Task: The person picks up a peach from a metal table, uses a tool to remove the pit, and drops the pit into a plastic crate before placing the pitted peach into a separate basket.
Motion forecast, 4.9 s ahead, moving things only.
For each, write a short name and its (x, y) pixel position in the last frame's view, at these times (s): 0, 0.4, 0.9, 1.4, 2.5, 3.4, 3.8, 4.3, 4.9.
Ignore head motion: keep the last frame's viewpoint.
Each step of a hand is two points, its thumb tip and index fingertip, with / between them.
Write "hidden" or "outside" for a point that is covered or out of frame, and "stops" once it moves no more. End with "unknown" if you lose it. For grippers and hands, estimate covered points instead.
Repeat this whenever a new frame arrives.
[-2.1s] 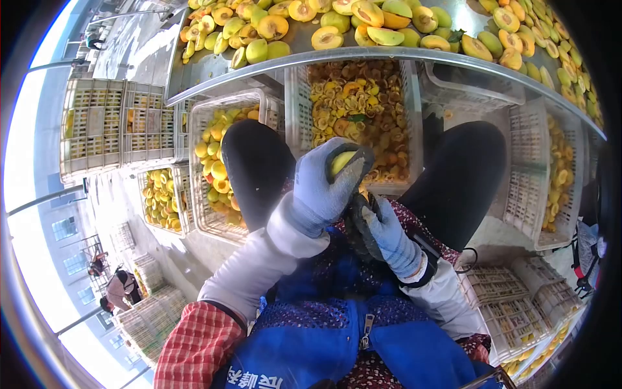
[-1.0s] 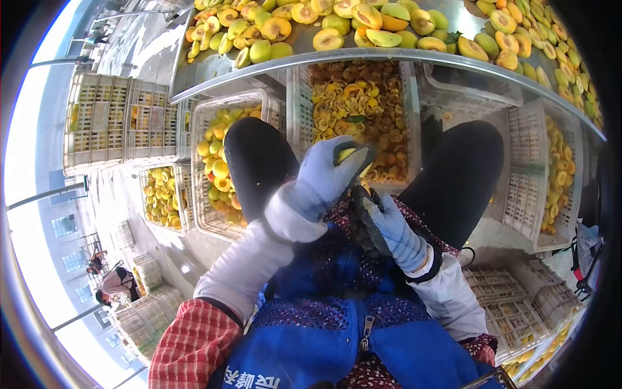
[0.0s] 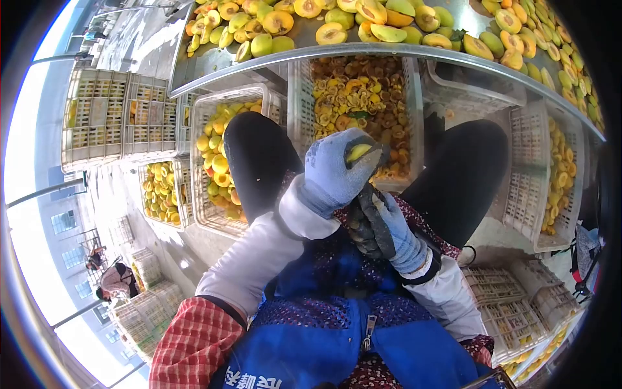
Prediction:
yellow-green peach half: (361, 155) (364, 160) (367, 160) (360, 156) (343, 164) (342, 169) (351, 167) (349, 166) (345, 163)
wooden-handled pitting tool: (371, 189) (370, 189) (371, 188) (374, 188) (360, 194) (358, 197) (365, 198) (356, 190) (362, 192)
left hand: (371, 153)/(369, 144) (377, 160)/(371, 156) (379, 161)/(372, 160) (372, 156)/(373, 146) (356, 164)/(364, 159) (354, 172)/(359, 157) (368, 170)/(366, 159) (347, 145)/(351, 146) (351, 150)/(355, 142)
right hand: (368, 185)/(358, 207) (372, 184)/(362, 207) (370, 184)/(363, 210) (366, 187)/(356, 200) (351, 198)/(346, 220) (350, 202)/(341, 214) (357, 199)/(349, 212) (346, 198)/(343, 191) (350, 210)/(346, 192)

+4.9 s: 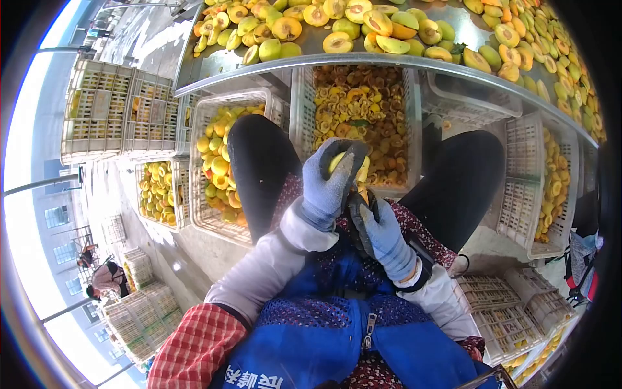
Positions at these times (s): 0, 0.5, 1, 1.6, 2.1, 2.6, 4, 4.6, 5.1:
yellow-green peach half: (350, 165) (340, 175) (358, 175) (361, 160) (371, 159) (349, 166) (310, 177) (343, 73) (349, 25)
wooden-handled pitting tool: (363, 195) (361, 202) (370, 207) hidden hidden (356, 194) (374, 156) (318, 51) (322, 11)
white plastic crate holding belongings: (471, 97) (471, 97) (471, 97) (471, 97) (471, 97) (471, 97) (471, 97) (471, 97) (482, 110)
left hand: (357, 153)/(359, 146) (357, 167)/(353, 147) (369, 172)/(373, 156) (378, 163)/(378, 152) (388, 161)/(386, 150) (344, 147)/(351, 147) (312, 168)/(331, 156) (352, 67)/(350, 57) (356, 20)/(350, 13)
right hand: (352, 212)/(348, 195) (351, 222)/(350, 198) (357, 218)/(345, 205) (370, 194)/(355, 216) (371, 190)/(363, 213) (347, 208)/(347, 188) (356, 170)/(363, 152) (495, 112)/(494, 100) (473, 112)/(477, 100)

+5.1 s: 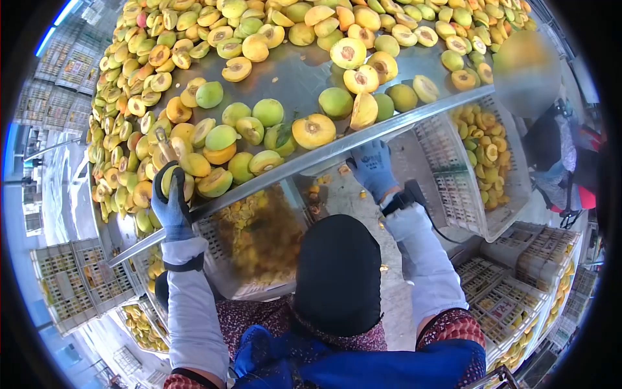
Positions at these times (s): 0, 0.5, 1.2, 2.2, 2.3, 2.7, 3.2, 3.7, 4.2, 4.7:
yellow-green peach half: (176, 183) (175, 185) (194, 209) (347, 160) (347, 159) (336, 167) (319, 185) (347, 177) (350, 184) (352, 197)
white plastic crate holding belongings: (360, 156) (383, 180) (396, 178) stops
whitish plastic bag: hidden (350, 181) (366, 178) (368, 172) (367, 171) (368, 169) (345, 183) (361, 183) (358, 191) (355, 213)
left hand: (177, 174)/(172, 166) (174, 175)/(170, 168) (208, 204)/(177, 191) (342, 170)/(343, 147) (336, 172)/(341, 146) (329, 175)/(335, 150) (316, 166)/(310, 162) (339, 166)/(339, 158) (350, 182)/(347, 175) (345, 189)/(343, 181)
right hand: (350, 163)/(350, 147) (389, 220)/(391, 204) (324, 158)/(322, 152) (325, 164)/(325, 165) (326, 167)/(326, 165) (338, 188)/(333, 184) (347, 209)/(344, 201) (383, 188)/(385, 185) (345, 184)/(339, 178) (341, 168)/(337, 161)

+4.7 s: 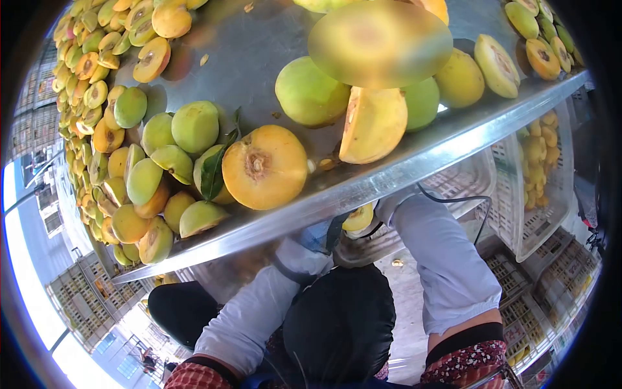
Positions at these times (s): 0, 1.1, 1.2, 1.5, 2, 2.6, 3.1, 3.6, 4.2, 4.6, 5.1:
yellow-green peach half: (358, 218) hidden hidden hidden hidden (335, 233) outside outside outside outside outside
red-and-green pitting tool: hidden hidden hidden hidden hidden (411, 199) outside outside outside outside outside
whitish plastic bag: (363, 227) (362, 217) (363, 214) hidden hidden hidden (326, 213) stops
right hand: (348, 156)/(343, 145) (349, 149)/(345, 139) (350, 150)/(346, 140) (365, 158)/(361, 146) (388, 155)/(389, 142) (457, 190)/(448, 174) outside outside outside outside outside

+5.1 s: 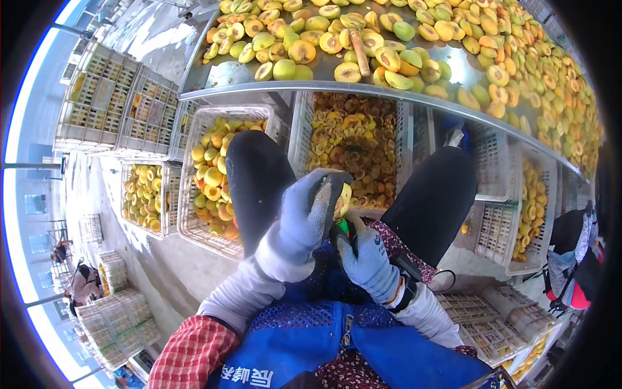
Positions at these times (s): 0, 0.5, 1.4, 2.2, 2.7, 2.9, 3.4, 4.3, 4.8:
yellow-green peach half: (340, 200) (346, 193) (206, 171) hidden hidden hidden hidden hidden hidden
red-and-green pitting tool: (343, 229) (345, 244) (363, 225) (394, 188) (366, 199) (379, 194) (369, 182) (355, 207) (357, 212)
yellow peach half: (347, 73) (347, 73) (347, 73) (352, 72) (343, 148) (330, 156) (348, 165) (346, 186) (350, 191)
peach pit: hidden hidden (361, 191) (394, 152) (367, 156) (375, 158) hidden hidden hidden
left hand: (334, 182)/(343, 179) (339, 176)/(349, 172) (185, 167)/(198, 154) (364, 79)/(353, 61) (340, 135)/(342, 128) (339, 155)/(333, 137) (330, 148)/(346, 141) (340, 165)/(351, 161) (344, 166)/(357, 166)
right hand: (337, 236)/(342, 224) (343, 223)/(326, 230) (372, 199)/(359, 209) (401, 169)/(380, 180) (378, 170)/(357, 186) (386, 176)/(368, 193) (363, 180)/(356, 176) (349, 219)/(359, 196) (346, 222)/(357, 211)

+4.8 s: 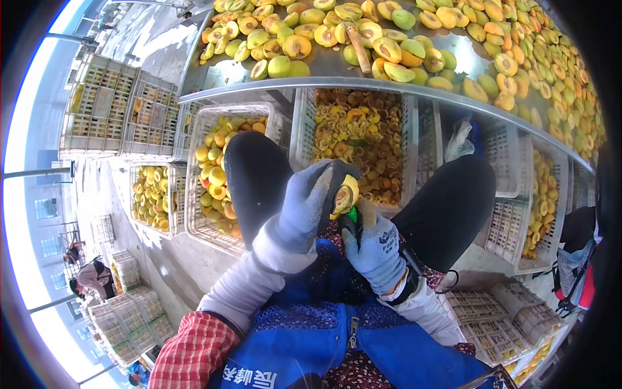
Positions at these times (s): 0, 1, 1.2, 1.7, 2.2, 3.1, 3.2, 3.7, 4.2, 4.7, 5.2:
wooden-handled pitting tool: (358, 49) (358, 49) (358, 49) (358, 49) (358, 49) (358, 49) (358, 49) (354, 41) (356, 20) (404, 175) (394, 172)
red-and-green pitting tool: (352, 216) (352, 224) (355, 226) (364, 220) (355, 190) (207, 74) (200, 86) stops
yellow peach half: (344, 195) (350, 200) (357, 200) (358, 186) (288, 170) hidden hidden hidden hidden hidden hidden
left hand: (335, 170)/(351, 169) (343, 182)/(355, 175) (348, 186)/(361, 178) (359, 170)/(365, 169) (268, 149)/(300, 142) (222, 193)/(222, 192) (223, 190)/(224, 187) (219, 174)/(220, 170) (218, 155)/(219, 144) (330, 106)/(327, 94) (366, 64)/(346, 47)
right hand: (341, 226)/(353, 215) (342, 233)/(350, 216) (344, 239)/(350, 216) (371, 204)/(361, 227) (356, 169)/(347, 181) (210, 80)/(214, 67) (206, 87)/(205, 77) (344, 57)/(356, 44) (338, 14)/(342, 19) (414, 170)/(392, 185) (394, 169)/(386, 170)

